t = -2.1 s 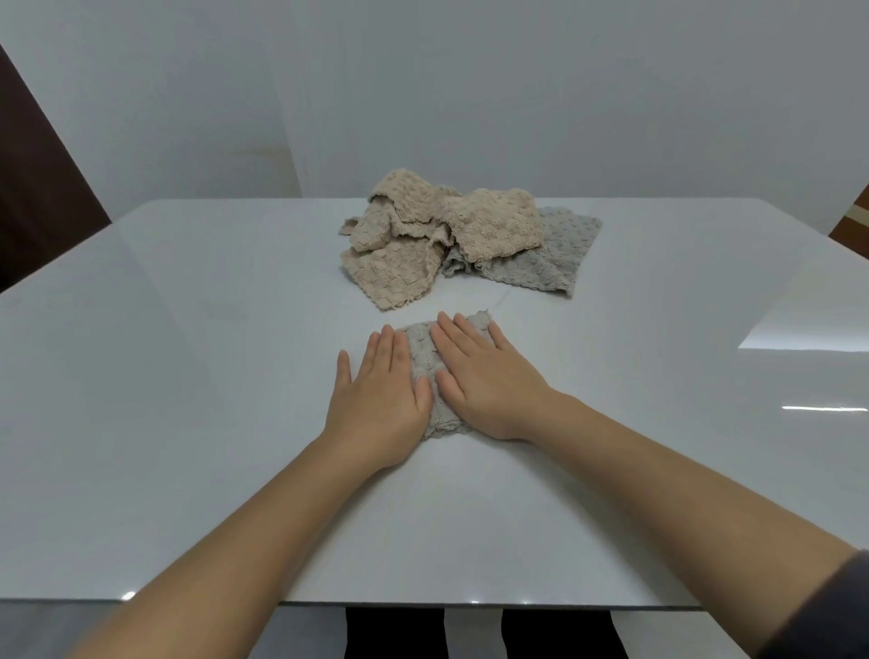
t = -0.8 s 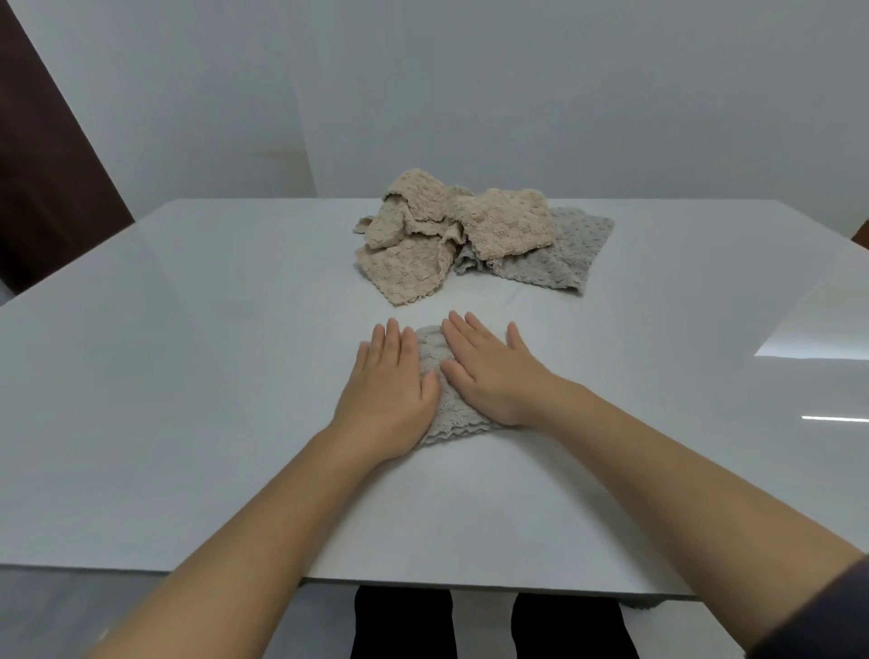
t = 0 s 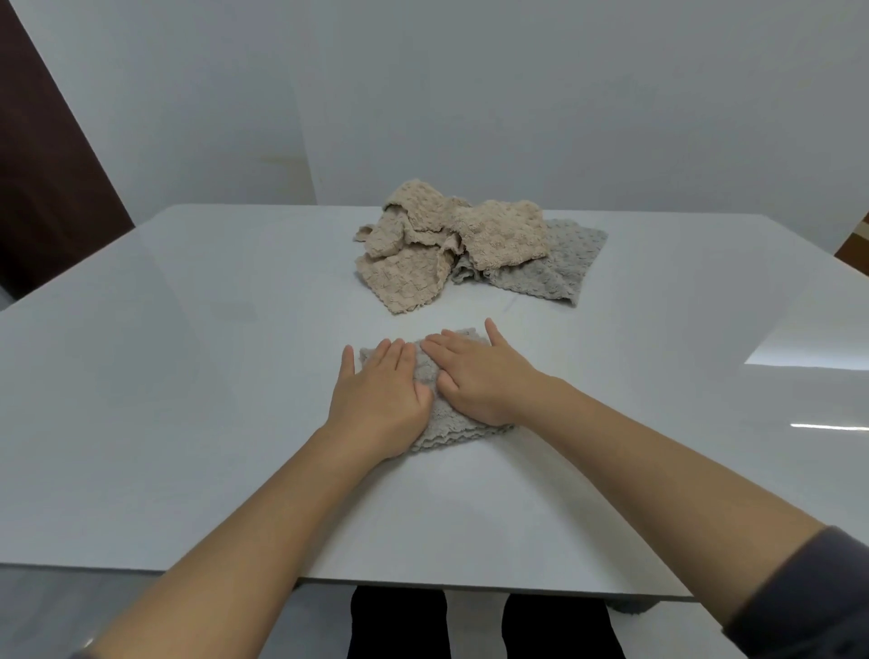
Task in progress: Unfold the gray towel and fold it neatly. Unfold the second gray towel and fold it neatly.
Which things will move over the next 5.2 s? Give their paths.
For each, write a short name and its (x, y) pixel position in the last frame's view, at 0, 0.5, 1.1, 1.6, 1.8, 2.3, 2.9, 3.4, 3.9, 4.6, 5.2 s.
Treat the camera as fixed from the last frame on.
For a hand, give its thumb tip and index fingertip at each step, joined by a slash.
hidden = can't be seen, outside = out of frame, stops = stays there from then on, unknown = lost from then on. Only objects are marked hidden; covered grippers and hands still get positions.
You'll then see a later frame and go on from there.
gray textured towel: (434, 391) (437, 391) (376, 379) (217, 347) (189, 322) (147, 300) (129, 292) stops
gray textured towel: (555, 262) (555, 262) (555, 262) (555, 262) (555, 262) (555, 262) (555, 262) (555, 262) (554, 270) (547, 315) (486, 302)
left hand: (418, 375)/(409, 335) (375, 343)/(366, 357) (329, 324)/(330, 341) (162, 298)/(174, 311) (140, 273)/(144, 290) (104, 249)/(100, 265) (175, 257)/(170, 240) (435, 262)/(450, 227) (440, 267)/(465, 235) (508, 368)/(507, 308) (365, 232)/(374, 231)
right hand: (438, 366)/(423, 335) (444, 336)/(448, 327) (395, 326)/(403, 325) (257, 299)/(257, 305) (226, 278)/(228, 280) (191, 255)/(196, 246) (232, 268)/(242, 230) (492, 274)/(496, 244) (516, 292)/(509, 297) (537, 312)/(539, 322) (611, 274)/(613, 279)

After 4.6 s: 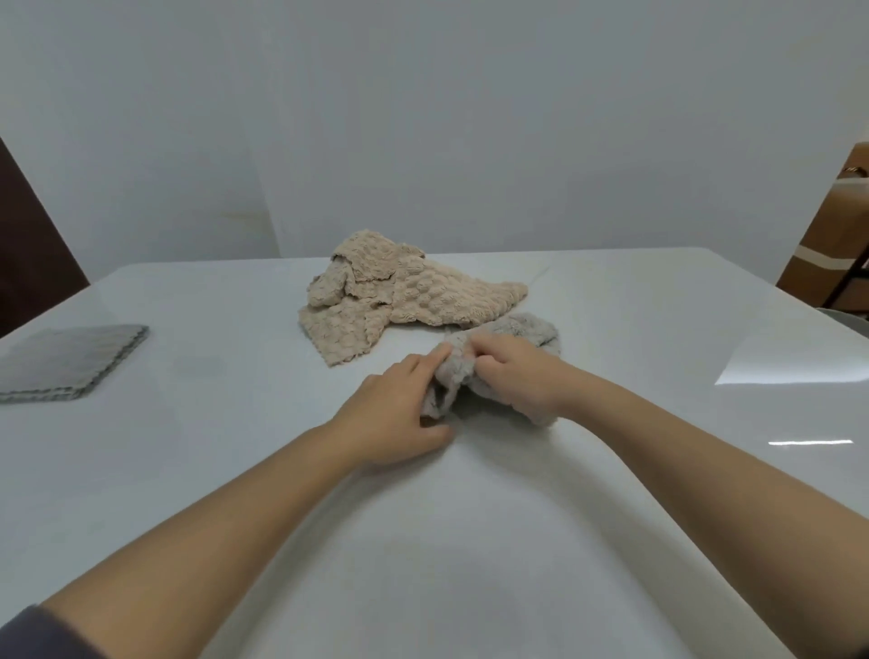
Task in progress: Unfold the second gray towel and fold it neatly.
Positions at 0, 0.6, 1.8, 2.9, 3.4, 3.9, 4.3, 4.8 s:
gray textured towel: (497, 359) (424, 353) (407, 468) (403, 475) (403, 475) (398, 474) (398, 450) (404, 421)
left hand: (454, 419)/(451, 356) (285, 294)/(292, 293) (355, 364)/(364, 336) (348, 462)/(338, 409) (377, 537)/(365, 447) (382, 586)/(370, 572) (292, 523)/(299, 520) (274, 393)/(264, 427)
right hand: (478, 360)/(479, 371) (536, 322)/(539, 326) (431, 358)/(434, 330) (438, 398)/(453, 361) (438, 498)/(445, 429) (414, 602)/(415, 516) (514, 472)/(500, 456) (502, 381)/(526, 395)

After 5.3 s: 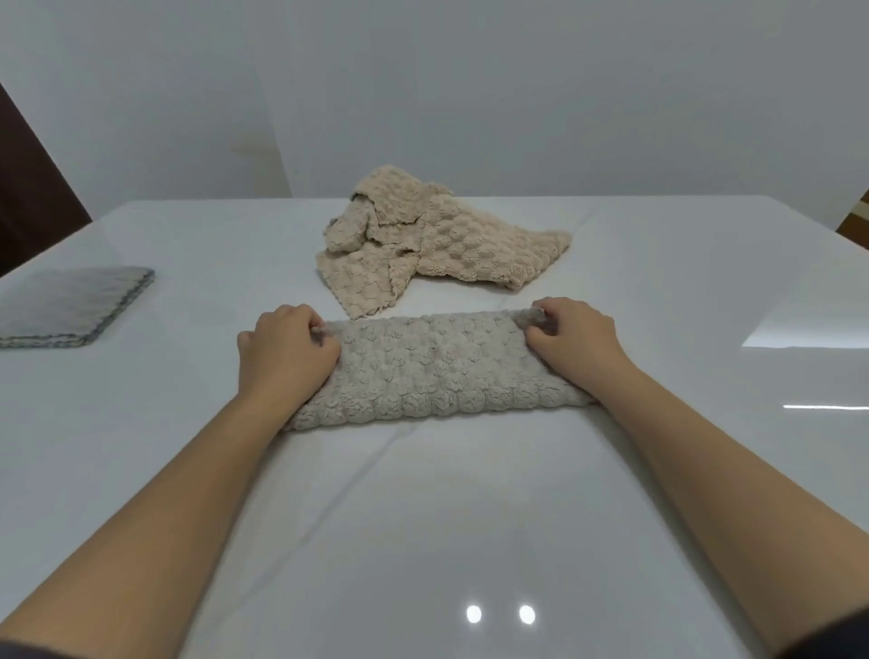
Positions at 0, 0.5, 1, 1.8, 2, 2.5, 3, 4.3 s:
left hand: (321, 332)/(322, 330) (330, 344)/(335, 339) (328, 334)/(335, 324) (324, 322)/(336, 303) (331, 319)/(335, 306) (325, 313)/(319, 310) (325, 312)/(320, 311) (321, 312)/(293, 285)
right hand: (532, 327)/(539, 334) (524, 349)/(531, 346) (540, 335)/(550, 335) (535, 312)/(538, 286) (546, 305)/(541, 288) (554, 289)/(553, 289) (553, 302)/(548, 284) (555, 311)/(549, 283)

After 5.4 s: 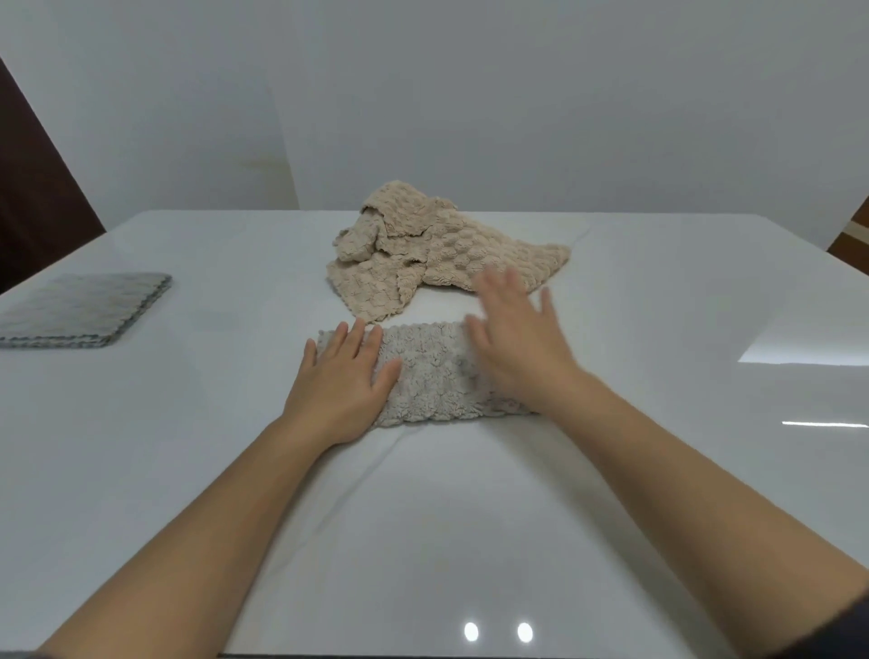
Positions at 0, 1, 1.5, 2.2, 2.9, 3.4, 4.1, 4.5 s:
left hand: (393, 357)/(376, 320) (383, 358)/(376, 322) (483, 337)/(474, 307) (375, 351)/(356, 317) (377, 351)/(360, 320) (376, 351)/(353, 316) (375, 350)/(333, 344) (349, 348)/(330, 357)
right hand: (473, 307)/(482, 263) (502, 353)/(522, 317) (503, 354)/(522, 318) (501, 353)/(520, 319) (452, 346)/(459, 302) (524, 348)/(528, 308) (432, 354)/(443, 318) (423, 354)/(436, 319)

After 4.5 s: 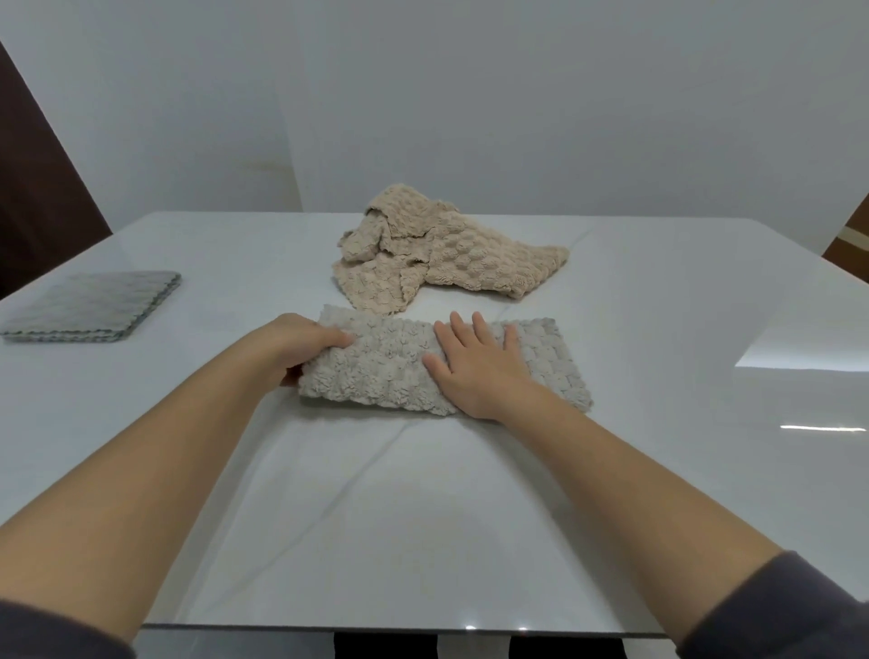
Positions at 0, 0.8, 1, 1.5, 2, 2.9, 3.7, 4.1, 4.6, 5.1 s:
gray textured towel: (434, 364) (489, 355) (493, 358) (483, 366) (476, 379) (460, 377) (449, 379) (455, 376) stops
left hand: (355, 344)/(336, 352) (459, 283)/(464, 297) (461, 324)/(464, 307) (455, 317)/(444, 284) (424, 374)/(428, 335) (415, 390)/(413, 378) (439, 323)/(429, 280) (449, 343)/(432, 310) stops
right hand: (426, 350)/(439, 316) (501, 306)/(484, 323) (519, 333)/(512, 335) (511, 328)/(520, 295) (485, 350)/(495, 283) (436, 336)/(444, 314) (480, 298)/(464, 282) (517, 355)/(504, 357) (464, 389)/(451, 387) (467, 401)/(468, 396)

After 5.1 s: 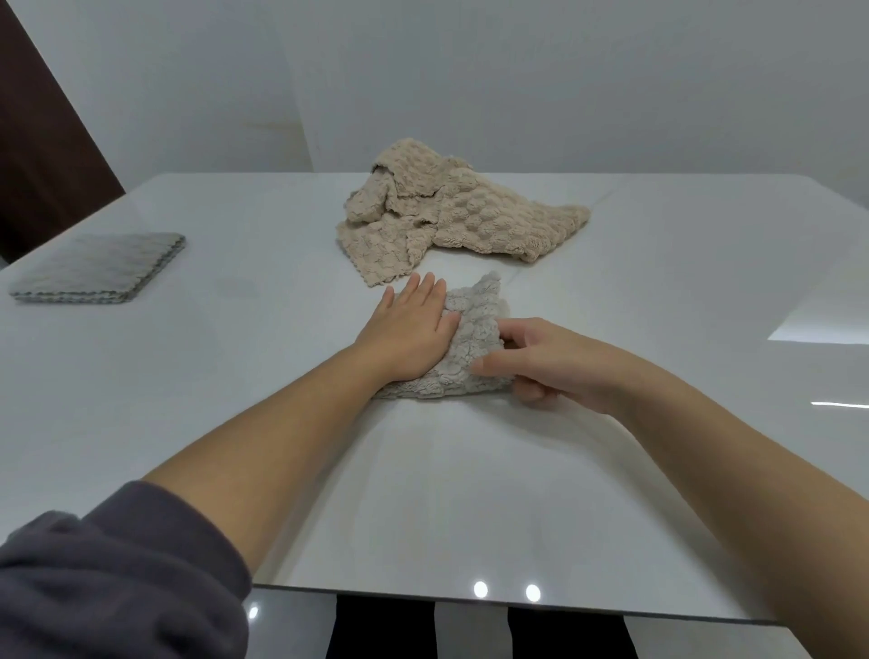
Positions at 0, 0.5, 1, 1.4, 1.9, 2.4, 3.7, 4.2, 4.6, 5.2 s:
gray textured towel: (454, 341) (456, 349) (417, 360) stops
left hand: (451, 308)/(439, 276) (452, 310)/(438, 276) (427, 271)/(420, 227) (430, 331)/(423, 288) (428, 327)/(427, 280) (315, 315)/(309, 253) (412, 341)/(400, 296) (373, 347)/(373, 304) (377, 349)/(373, 305) (403, 305)/(385, 267)
right hand: (467, 368)/(470, 363) (485, 354)/(509, 365) (512, 294)/(517, 252) (459, 326)/(466, 286) (456, 325)/(463, 287) (499, 282)/(504, 265) (431, 339)/(443, 298) (403, 341)/(414, 299) (414, 335)/(428, 294) (425, 335)/(438, 295)

